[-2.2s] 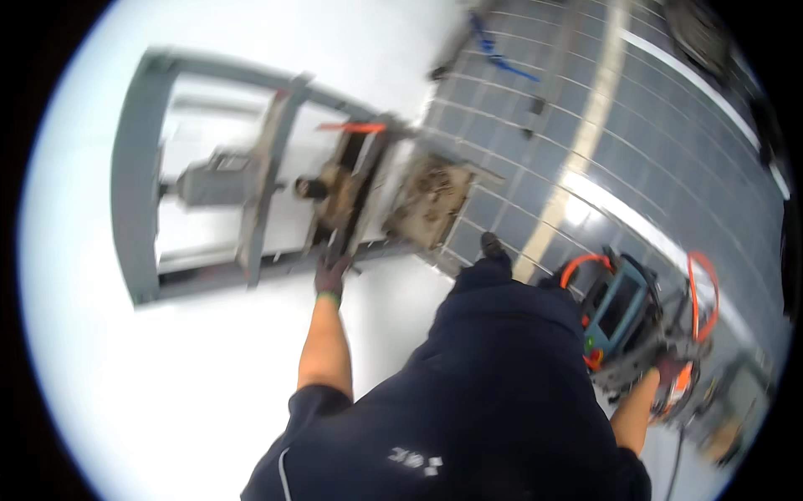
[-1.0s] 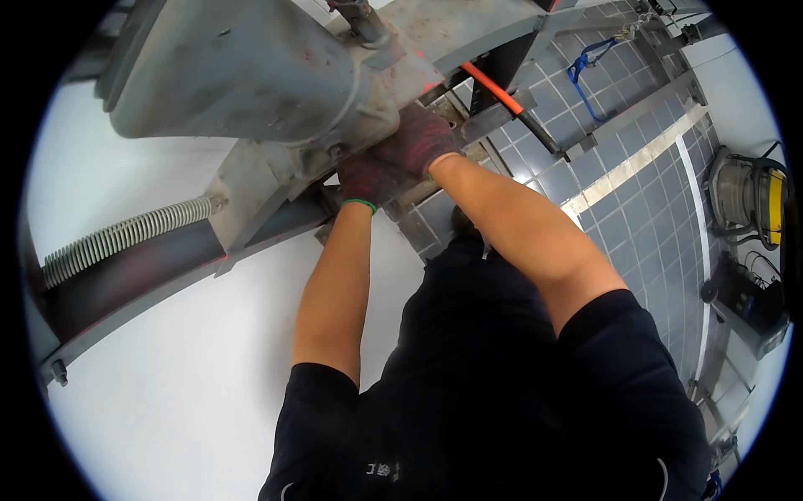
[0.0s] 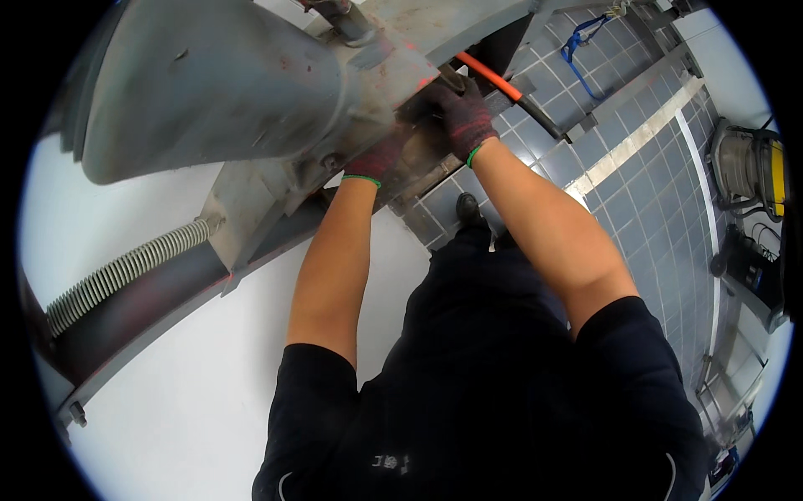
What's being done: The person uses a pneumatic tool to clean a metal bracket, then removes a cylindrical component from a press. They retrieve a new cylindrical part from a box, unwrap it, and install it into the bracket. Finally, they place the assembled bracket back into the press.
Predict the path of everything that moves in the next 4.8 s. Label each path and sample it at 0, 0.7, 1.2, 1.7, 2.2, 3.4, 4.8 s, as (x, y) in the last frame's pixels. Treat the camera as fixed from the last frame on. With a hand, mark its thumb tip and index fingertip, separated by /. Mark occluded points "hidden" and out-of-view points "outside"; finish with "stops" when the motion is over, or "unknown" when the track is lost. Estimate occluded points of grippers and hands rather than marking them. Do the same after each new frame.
dark steel tube sleeve: (448, 83) (412, 101) (386, 116) stops
worn rusty bushing: hidden (359, 191) (473, 189) (619, 289) (644, 326) (604, 282) hidden
tarnished metal press cup: hidden (364, 174) (492, 182) (648, 282) (656, 306) (666, 323) (655, 315)
left hand: (417, 122)/(392, 84) (389, 190)/(356, 165) (488, 213)/(467, 159) (617, 322)/(642, 265) (636, 351)/(670, 293) (593, 251)/(617, 271) (395, 226)/(411, 239)
right hand: (431, 85)/(437, 75) (381, 134)/(393, 87) (483, 203)/(480, 155) (670, 288)/(635, 262) (668, 308)/(650, 288) (685, 313)/(653, 306) (670, 306)/(645, 295)

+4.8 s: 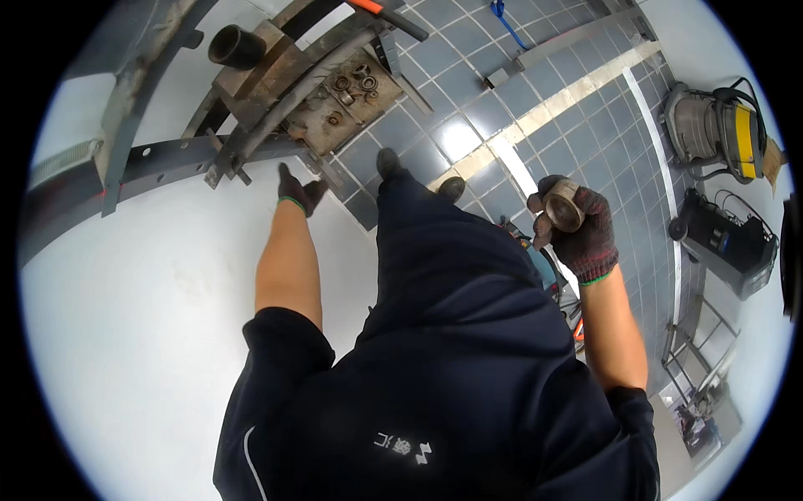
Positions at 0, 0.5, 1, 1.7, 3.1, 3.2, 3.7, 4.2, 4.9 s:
tarnished metal press cup: (563, 207) (546, 197) (505, 164) (346, 119) (647, 264) (653, 262) (712, 251) (743, 244) (776, 176)
left hand: (281, 163)/(303, 179) (344, 240)/(340, 248) (386, 159)/(380, 141) (341, 128)/(344, 105) (548, 85)/(544, 81) (576, 76)/(571, 74) (741, 124)/(734, 111) (706, 119)/(695, 106) unknown
right hand: (582, 190)/(543, 183) (558, 180)/(523, 180) (495, 184)/(498, 148) (329, 153)/(324, 94) (659, 261)/(652, 270) (666, 258)/(658, 268) (679, 248)/(668, 259) (749, 238)/(746, 245) (781, 185)/(780, 181)

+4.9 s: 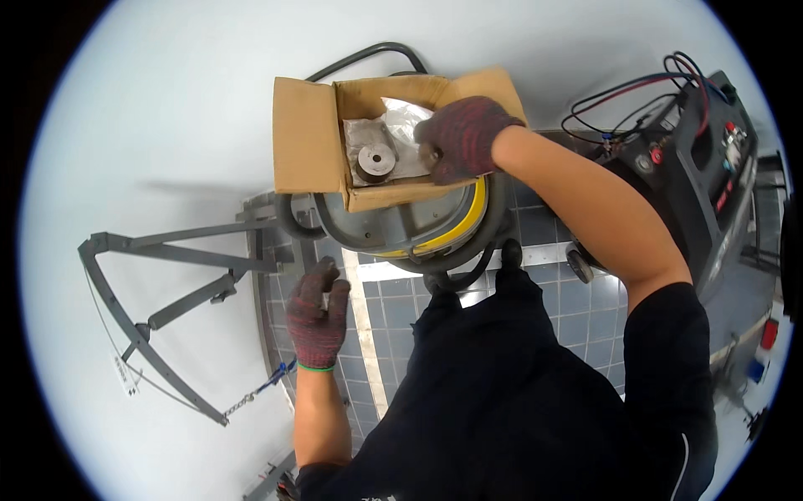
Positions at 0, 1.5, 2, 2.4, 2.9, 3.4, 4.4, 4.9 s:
tarnished metal press cup: (429, 153) (435, 171) (435, 171) (435, 171) hidden hidden hidden hidden
shiny metal press cup: (375, 162) hidden hidden hidden hidden (406, 356) (471, 474) outside
white plastic bag: (405, 123) (581, 146) (586, 178) (623, 180) (547, 178) (550, 345) (515, 400) (422, 481)
left hand: (342, 282)/(330, 261) (400, 141)/(377, 137) (384, 156)/(378, 149) (392, 156)/(378, 134) (334, 146)/(315, 119) (387, 371)/(418, 327) (472, 486)/(453, 472) outside
right hand: (441, 167)/(439, 144) (598, 141)/(569, 126) (612, 155)/(571, 151) (635, 177)/(601, 166) (557, 184)/(542, 184) (575, 322)/(538, 320) (502, 405)/(490, 398) (408, 492)/(410, 481)

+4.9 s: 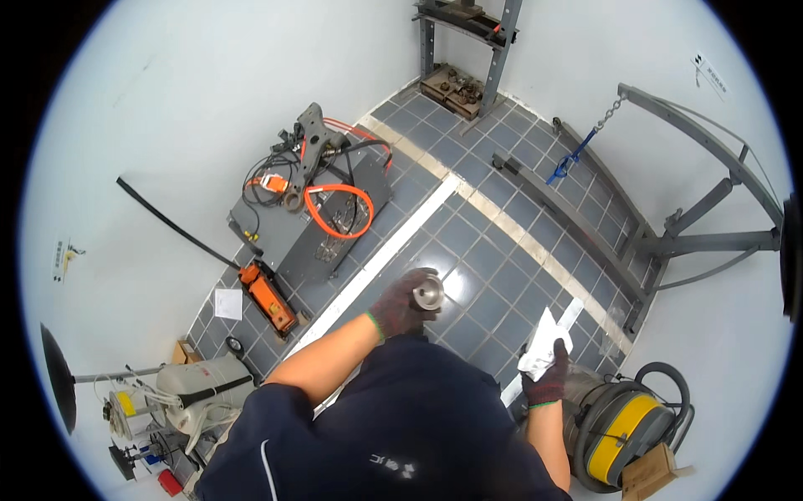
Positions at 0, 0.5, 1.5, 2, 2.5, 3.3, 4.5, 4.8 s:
shiny metal press cup: (428, 293) (419, 160) outside outside outside outside hidden hidden
white plastic bag: (543, 344) (554, 216) (530, 59) (516, 16) outside outside (476, 59) (472, 92)
left hand: (420, 274)/(435, 274) (405, 154)/(416, 161) outside outside outside outside/(479, 0) (478, 41)/(480, 48) (479, 67)/(480, 73)
right hand: (563, 340)/(551, 330) (565, 208)/(556, 206) (537, 54)/(532, 58) (518, 13)/(521, 17) outside outside/(491, 1) (478, 65)/(485, 77) (465, 112)/(477, 125)

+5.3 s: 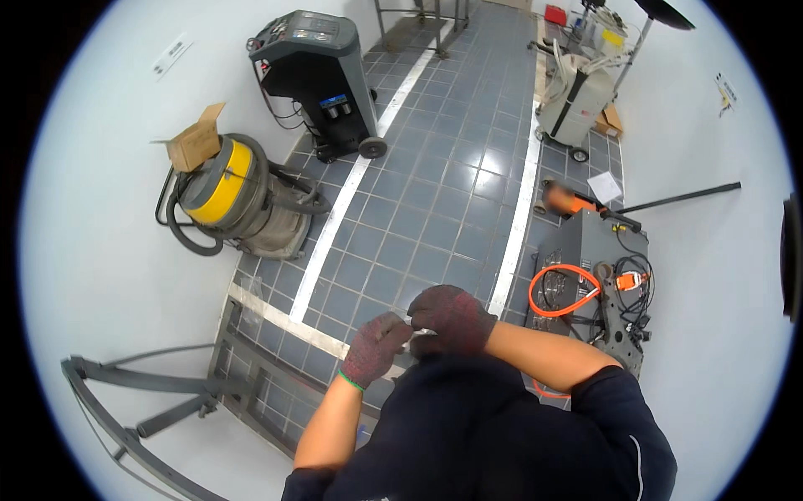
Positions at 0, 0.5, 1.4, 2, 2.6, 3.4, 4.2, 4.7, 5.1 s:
white plastic bag: (409, 326) (350, 196) (352, 112) (370, 85) (384, 84) (286, 109) (233, 141) (208, 172) (167, 170)
left hand: (408, 333)/(408, 336) (334, 187)/(340, 198) (339, 108)/(331, 105) (345, 81)/(348, 76) (364, 71)/(366, 78) (273, 110)/(281, 102) (229, 145)/(235, 144) (206, 182)/(203, 183) (175, 230)/(181, 241)
right hand: (419, 348)/(414, 327) (356, 206)/(360, 195) (346, 103)/(364, 104) (370, 80)/(379, 71) (396, 67)/(390, 75) (293, 86)/(293, 94) (224, 131)/(223, 129) (209, 148)/(211, 153) (184, 157)/(182, 162)

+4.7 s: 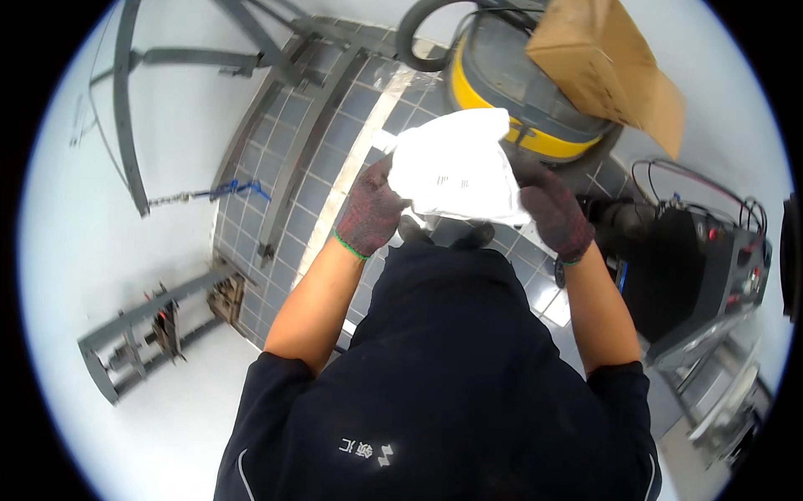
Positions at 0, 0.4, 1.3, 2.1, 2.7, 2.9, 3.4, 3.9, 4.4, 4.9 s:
white plastic bag: (457, 169) (461, 42) (611, 44) hidden hidden hidden hidden hidden hidden hidden
new grey and black bushing: hidden (282, 175) (313, 131) (231, 345) (200, 388) (194, 398) (190, 401) (179, 382) (179, 383) (187, 399)
left hand: (415, 184)/(427, 159) (255, 186)/(283, 148) (288, 137)/(298, 120) (225, 363)/(230, 337) (203, 390)/(196, 389) (194, 397)/(193, 400) (200, 412)/(202, 409) (210, 410)/(215, 408) (232, 412)/(243, 414) (283, 438)/(295, 445)
right hand: (516, 185)/(510, 180) (485, 122)/(480, 103) (626, 51)/(625, 45) (245, 349)/(218, 333) (210, 389)/(196, 386) (201, 397)/(190, 398) (197, 407)/(189, 401) (185, 388)/(182, 382) (181, 385)/(182, 384) (188, 403)/(190, 398)

